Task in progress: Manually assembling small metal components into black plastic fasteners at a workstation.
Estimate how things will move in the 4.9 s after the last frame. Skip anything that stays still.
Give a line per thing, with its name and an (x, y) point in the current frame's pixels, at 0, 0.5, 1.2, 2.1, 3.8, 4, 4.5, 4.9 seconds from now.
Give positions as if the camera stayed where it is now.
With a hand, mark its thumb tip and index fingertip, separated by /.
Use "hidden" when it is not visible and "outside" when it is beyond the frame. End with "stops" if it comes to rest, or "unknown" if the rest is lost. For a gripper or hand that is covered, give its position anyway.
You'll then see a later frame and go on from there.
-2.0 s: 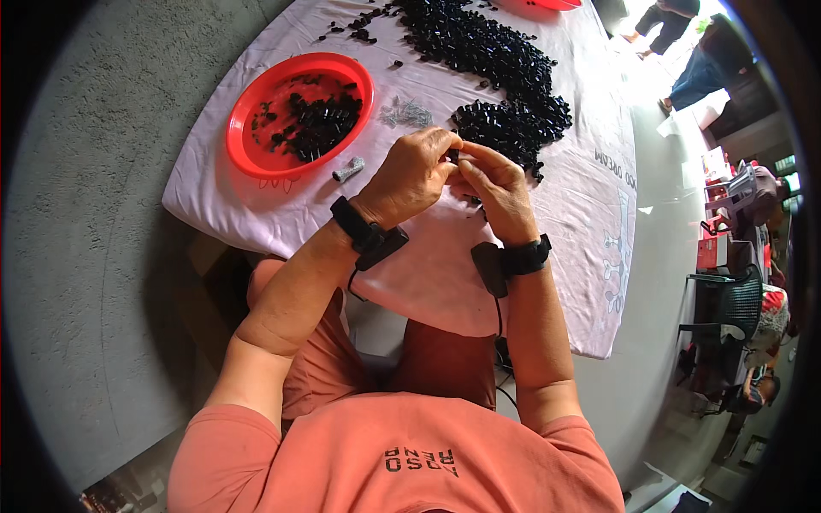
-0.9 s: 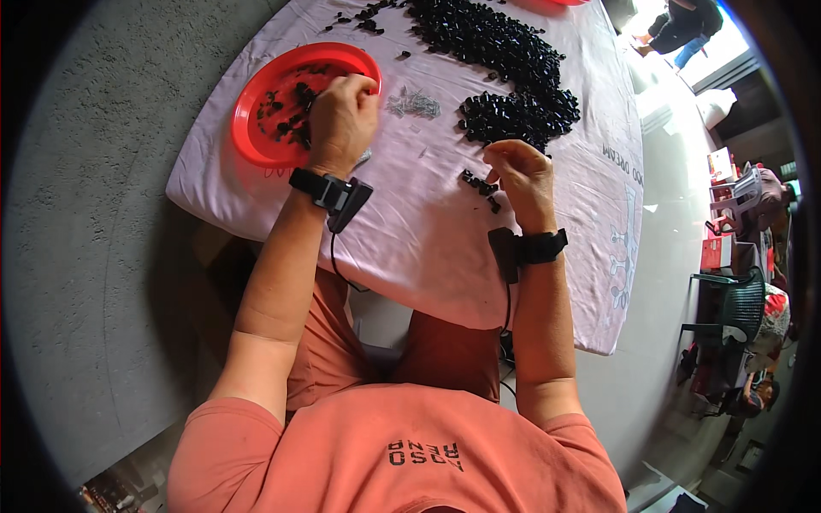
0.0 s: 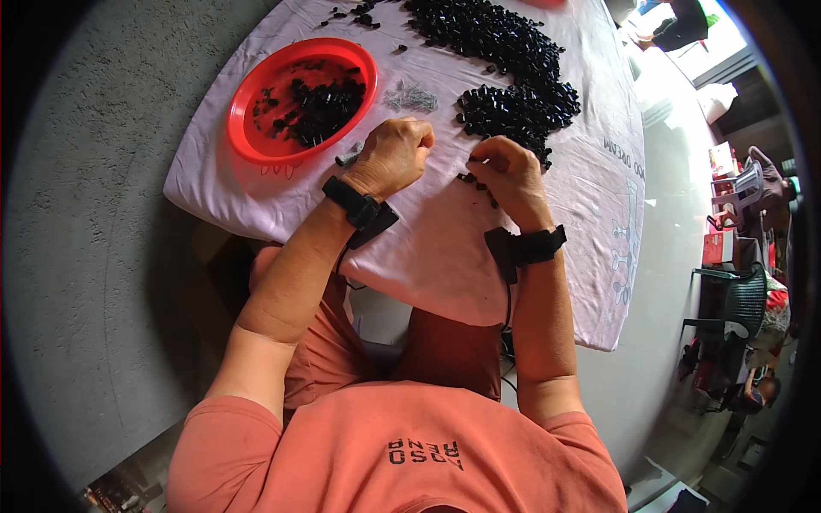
small black plastic fastener: (472, 160) (486, 140) (492, 138) (464, 146) (479, 141) (503, 137) (510, 136) (510, 130)
left hand: (421, 146)/(425, 143) (417, 148)/(415, 139) (422, 136)/(415, 136) (456, 134)/(457, 134) (472, 137)/(480, 131) (462, 161)/(467, 157) (448, 168)/(450, 162) (466, 177)/(475, 164)
right hand: (470, 170)/(472, 160) (497, 141)/(490, 134) (502, 137)/(495, 133) (476, 146)/(462, 144) (493, 142)/(481, 144) (516, 134)/(505, 131) (526, 132)/(516, 124) (524, 130)/(515, 123)

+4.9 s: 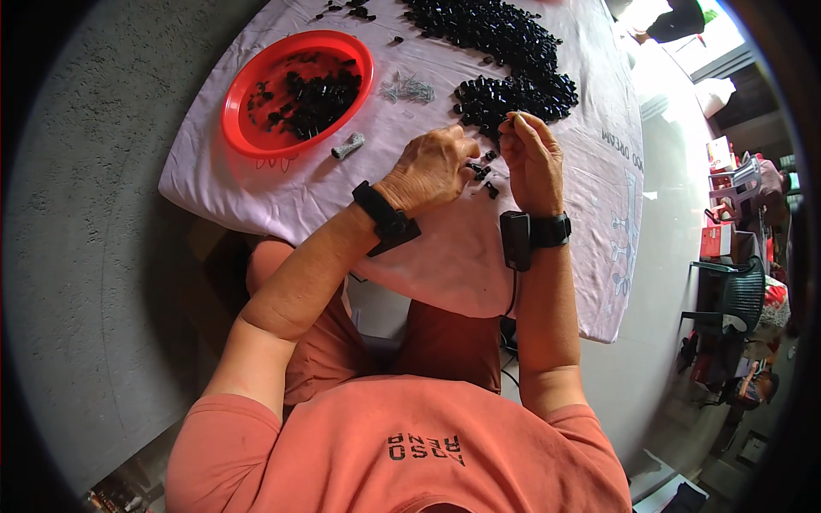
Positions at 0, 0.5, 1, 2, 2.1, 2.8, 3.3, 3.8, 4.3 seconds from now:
small black plastic fastener: (508, 121) (488, 127) (468, 134) (461, 135) (461, 135) (461, 135) (464, 134) (465, 133) (460, 128)
left hand: (463, 168)/(473, 155) (474, 177)/(478, 164) (453, 123)/(455, 118) (453, 127)/(459, 125) (453, 127)/(459, 125) (451, 126)/(456, 123) (457, 137)/(464, 124) (466, 149)/(471, 125) (460, 140)/(465, 119)
right hand: (522, 120)/(513, 113) (512, 122)/(501, 117) (478, 135)/(467, 135) (466, 139)/(461, 136) (466, 138)/(461, 135) (466, 139)/(462, 134) (469, 139)/(470, 130) (472, 136)/(472, 128) (480, 128)/(470, 122)

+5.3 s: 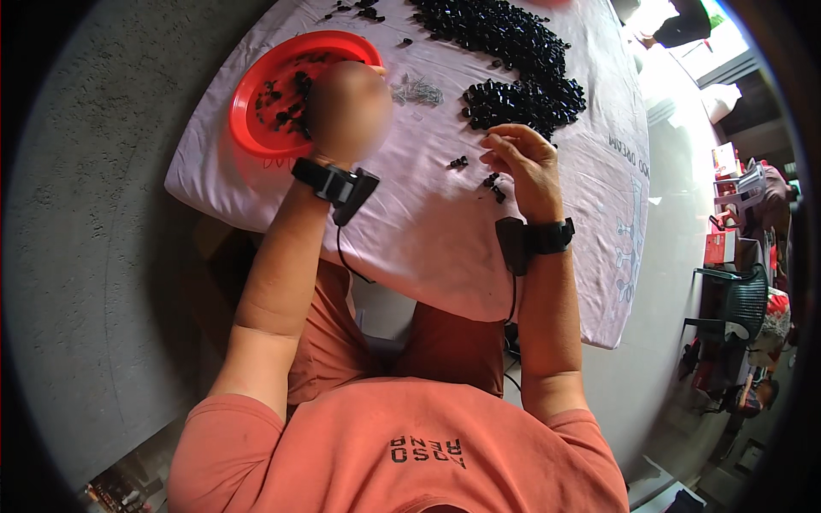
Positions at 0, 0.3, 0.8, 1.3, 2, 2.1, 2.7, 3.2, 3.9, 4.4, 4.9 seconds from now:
small black plastic fastener: hidden hidden hidden hidden hidden (493, 131) (488, 128) (479, 138) stops
left hand: (383, 86)/(382, 72) (339, 84)/(337, 74) (453, 129)/(469, 114) (460, 133)/(478, 127) (443, 131)/(458, 125) (437, 126)/(451, 120) (409, 114)/(416, 109) (439, 121)/(440, 118) (461, 132)/(466, 129) (465, 136)/(471, 132) (421, 104)/(431, 95)
right hand: (492, 138)/(486, 132) (474, 164)/(471, 148) (480, 154)/(477, 141) (513, 130)/(508, 119) (497, 141)/(492, 129) (496, 139)/(492, 128) (496, 137)/(490, 123) (489, 141)/(479, 130) (478, 147)/(470, 136) (477, 145)/(468, 143) (485, 140)/(475, 141)

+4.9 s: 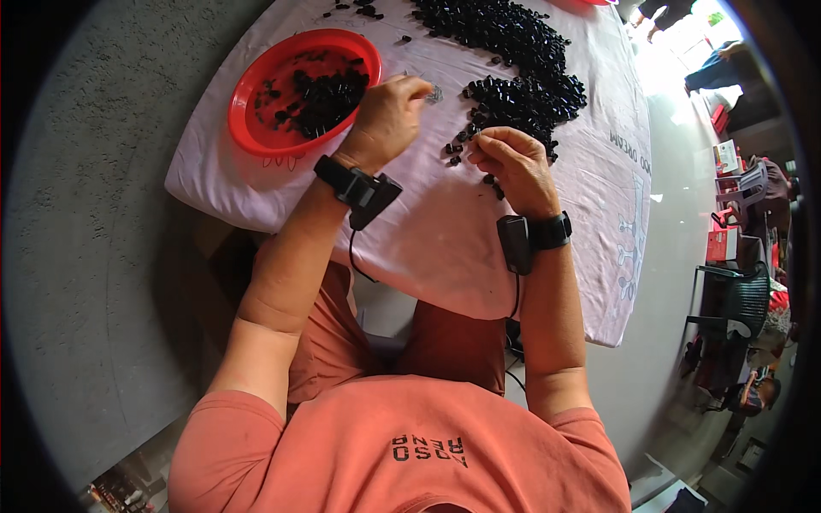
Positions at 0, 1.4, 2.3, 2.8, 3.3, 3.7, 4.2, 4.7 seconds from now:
small black plastic fastener: (475, 139) (487, 131) (526, 121) (512, 121) (510, 123) (504, 123) (485, 129) (480, 130)
left hand: (420, 102)/(430, 92) (431, 128)/(438, 122) (462, 129)/(469, 125) (458, 135)/(463, 126) (467, 136)/(472, 128) (467, 132)/(469, 129) (463, 122)/(483, 119) (465, 114)/(478, 114)
right hand: (484, 137)/(474, 138) (499, 130)/(489, 129) (537, 122)/(530, 115) (521, 121)/(513, 116) (520, 120)/(512, 117) (515, 121)/(507, 118) (495, 130)/(485, 128) (487, 134)/(478, 132)

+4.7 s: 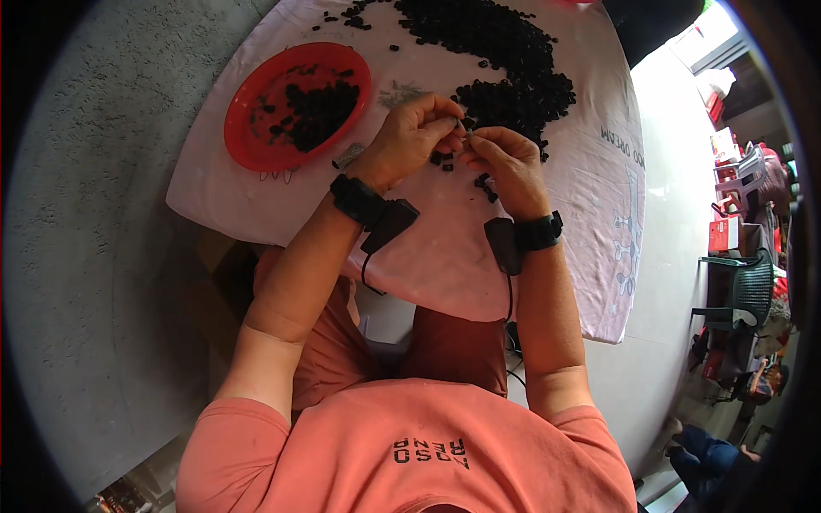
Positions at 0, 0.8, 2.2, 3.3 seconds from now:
small black plastic fastener: (460, 123) (467, 128) (467, 132) (473, 139)
left hand: (452, 120)/(465, 119) (456, 128)/(466, 122) (459, 132)/(463, 125) (470, 142)/(477, 132)

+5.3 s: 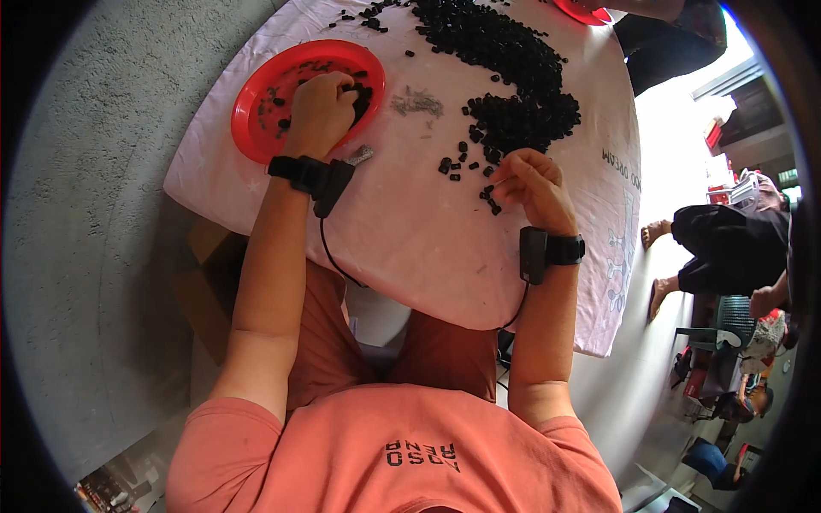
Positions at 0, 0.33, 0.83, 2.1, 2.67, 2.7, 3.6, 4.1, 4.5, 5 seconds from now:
left hand: (357, 94)/(354, 82) (341, 100)/(339, 88) (441, 165)/(441, 160) (441, 136)/(446, 132) (418, 123)/(422, 119) (419, 126)/(423, 123) (466, 147)/(469, 139) (466, 153)/(472, 146) (444, 158)/(446, 149) (461, 139)/(464, 139)
right hand: (515, 157)/(504, 165) (494, 171)/(483, 180) (515, 146)/(503, 141) (487, 155)/(480, 146) (496, 151)/(490, 144) (496, 151)/(490, 142) (478, 160)/(471, 151) (476, 162)/(468, 160) (503, 147)/(494, 144) (491, 150)/(482, 149)

